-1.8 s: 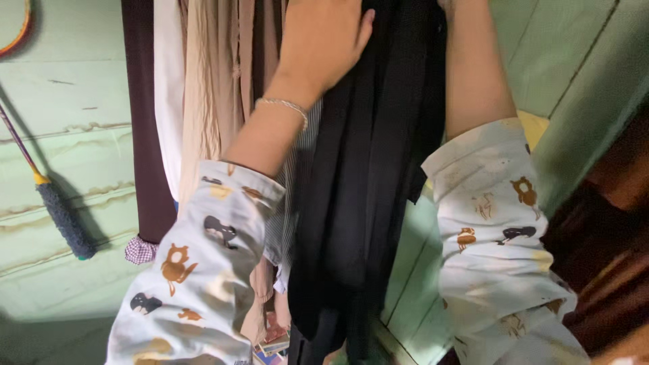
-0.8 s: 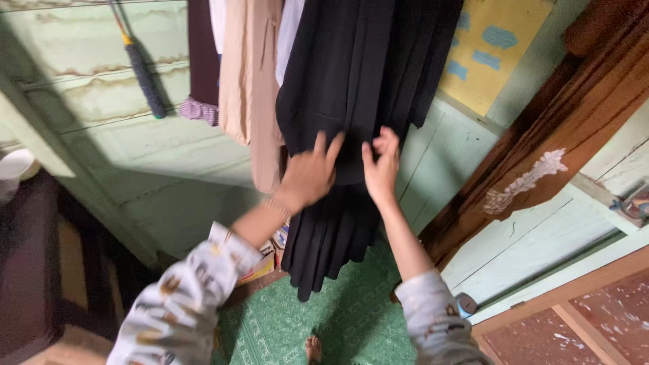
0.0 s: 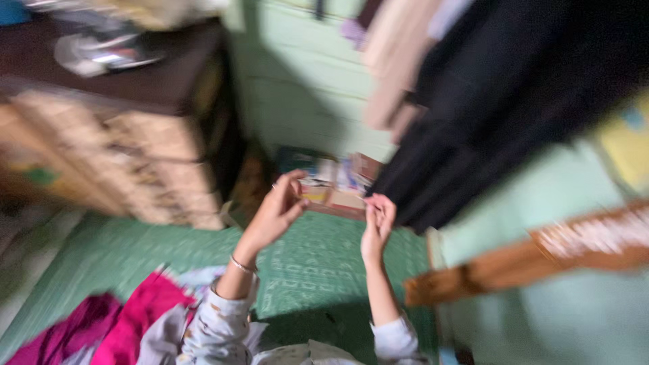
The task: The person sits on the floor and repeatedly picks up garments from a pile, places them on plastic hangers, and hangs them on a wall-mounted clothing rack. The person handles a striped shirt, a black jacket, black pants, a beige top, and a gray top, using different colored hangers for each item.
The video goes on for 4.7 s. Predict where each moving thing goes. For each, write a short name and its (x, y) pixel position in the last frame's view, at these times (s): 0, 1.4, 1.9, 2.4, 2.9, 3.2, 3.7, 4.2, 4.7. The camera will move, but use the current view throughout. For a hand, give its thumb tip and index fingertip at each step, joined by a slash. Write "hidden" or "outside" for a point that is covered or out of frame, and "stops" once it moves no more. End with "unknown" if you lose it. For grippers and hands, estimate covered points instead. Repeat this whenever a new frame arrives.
left hand: (310, 202)/(307, 173) outside outside outside outside outside outside outside outside
right hand: (371, 207)/(376, 199) outside outside outside outside outside outside outside outside

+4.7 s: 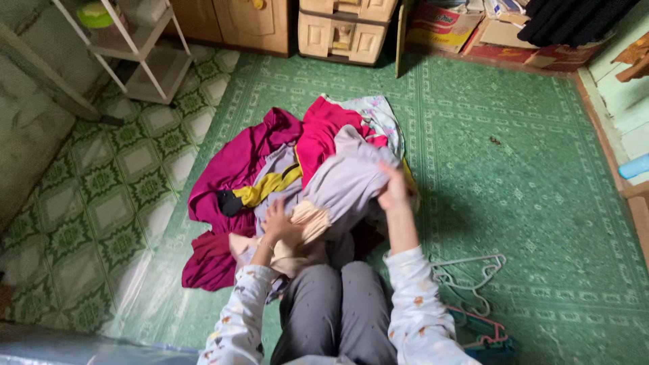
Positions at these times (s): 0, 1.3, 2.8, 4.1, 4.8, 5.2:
beige and lilac dress: (324, 208) (385, 208) (369, 238) (365, 229) (355, 231) (353, 230)
mint green plastic hanger: (467, 277) (467, 277) (467, 277) (467, 277) (450, 310) (463, 319)
white plastic hanger: hidden hidden hidden (512, 303) (498, 321) (488, 334)
pink plastic hanger: (477, 322) (477, 322) (477, 322) (477, 322) (478, 340) outside
left hand: (306, 221)/(283, 193) (335, 259)/(340, 223) (441, 218)/(437, 206) (458, 253)/(453, 240) (443, 246)/(432, 243) (420, 242)/(412, 236)
right hand: (381, 162)/(375, 154) (454, 199)/(430, 179) (434, 255)/(431, 248) (478, 302)/(478, 301) (494, 324)/(500, 322) (514, 316)/(523, 318)

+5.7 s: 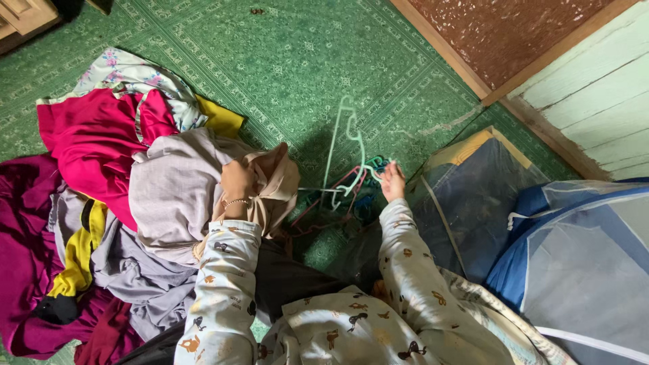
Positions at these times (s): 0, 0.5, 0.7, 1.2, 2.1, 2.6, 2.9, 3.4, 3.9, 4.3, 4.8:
beige and lilac dress: (208, 193) (206, 193) (207, 191) (206, 198) (211, 198) (210, 194) (213, 197) (206, 191) (209, 213) (213, 248) (194, 269)
mint green plastic hanger: (347, 152) (338, 195) (338, 193) (336, 138) (327, 134) (302, 130) (320, 109) (325, 166) (305, 173) (268, 185) (222, 189)
white plastic hanger: (322, 190) (318, 198) (318, 198) (328, 185) (337, 180) (317, 192) (310, 208) outside stops
left hand: (253, 159)/(243, 164) (258, 159)/(253, 158) (266, 164)/(257, 150) (299, 177)/(299, 171) (310, 181)/(311, 175) (321, 189)/(315, 187) (304, 183)/(300, 179) (256, 157)/(250, 148) (225, 184)/(223, 150) (228, 205)/(234, 188) (189, 231)/(176, 222)
right hand: (396, 145)/(391, 150) (390, 164)/(390, 170) (380, 170)/(382, 175) (386, 136)/(378, 143) (373, 124)/(368, 134) (327, 127)/(325, 135) (348, 110)/(344, 115) (360, 135)/(359, 131) (309, 147)/(310, 148) (251, 174)/(256, 176) (208, 238)/(204, 216)

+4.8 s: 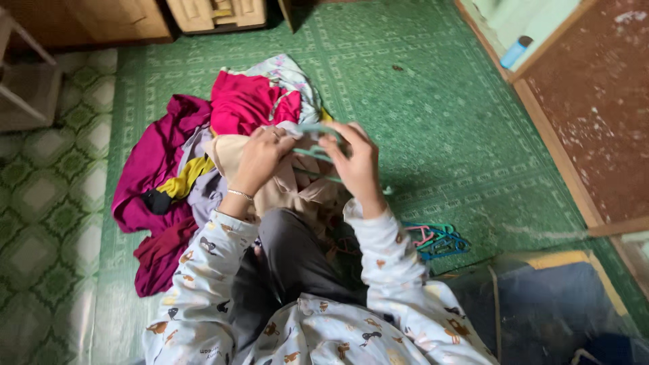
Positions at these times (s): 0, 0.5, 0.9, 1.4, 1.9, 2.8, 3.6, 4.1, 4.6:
beige and lilac dress: (284, 182) (268, 186) (272, 185) (284, 171) (278, 176) (276, 169) (282, 153) (270, 120) (232, 17)
mint green plastic hanger: (319, 157) (294, 166) (273, 160) (254, 158) (246, 189) (257, 158) (311, 75) (271, 38) outside
left hand: (297, 155)/(293, 143) (253, 161)/(246, 153) (228, 174)/(220, 166) (219, 183)/(212, 180) (221, 210)/(218, 199) (261, 176)/(259, 160) (193, 128)/(193, 113) (228, 81)/(208, 45) (179, 13)/(158, 0)
right hand: (321, 145)/(327, 130) (295, 164)/(301, 156) (334, 151)/(326, 137) (326, 120)/(315, 111) (340, 112)/(330, 86) (272, 175)/(267, 154) (340, 74)/(344, 67) (300, 36)/(298, 29) outside

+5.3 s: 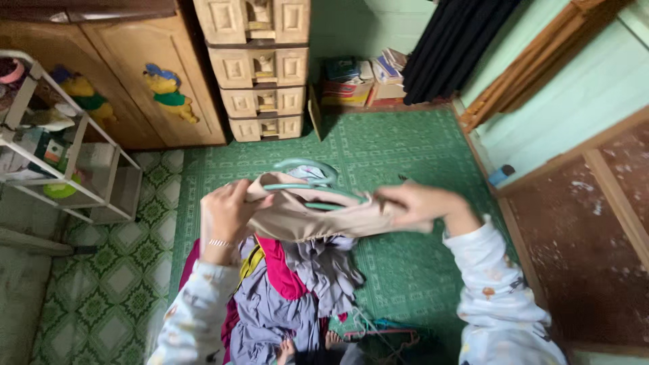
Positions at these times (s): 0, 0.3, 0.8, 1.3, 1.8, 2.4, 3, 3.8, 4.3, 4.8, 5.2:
beige and lilac dress: (314, 221) (340, 237) (524, 239) outside outside (633, 54) outside outside outside outside outside
mint green plastic hanger: (312, 190) (361, 182) (646, 164) outside outside outside hidden hidden hidden hidden hidden
left hand: (274, 196)/(251, 187) (326, 172)/(306, 146) (435, 188)/(451, 154) (539, 255)/(581, 175) (596, 164)/(610, 110) (582, 82)/(599, 37) (592, 5)/outside outside outside outside outside
right hand: (396, 223)/(373, 194) (400, 252)/(396, 231) outside outside outside outside outside outside unknown

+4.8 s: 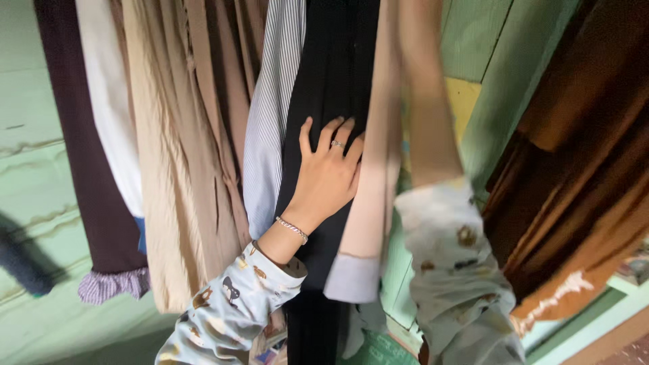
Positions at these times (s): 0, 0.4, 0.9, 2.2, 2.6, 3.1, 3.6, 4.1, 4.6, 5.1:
beige and lilac dress: (370, 182) (323, 188) outside stops
left hand: (359, 163)/(363, 133) (274, 230)/(267, 200) (169, 343)/(172, 316) unknown
right hand: (353, 2)/outside (303, 155)/(343, 110) (287, 272)/(307, 233) unknown

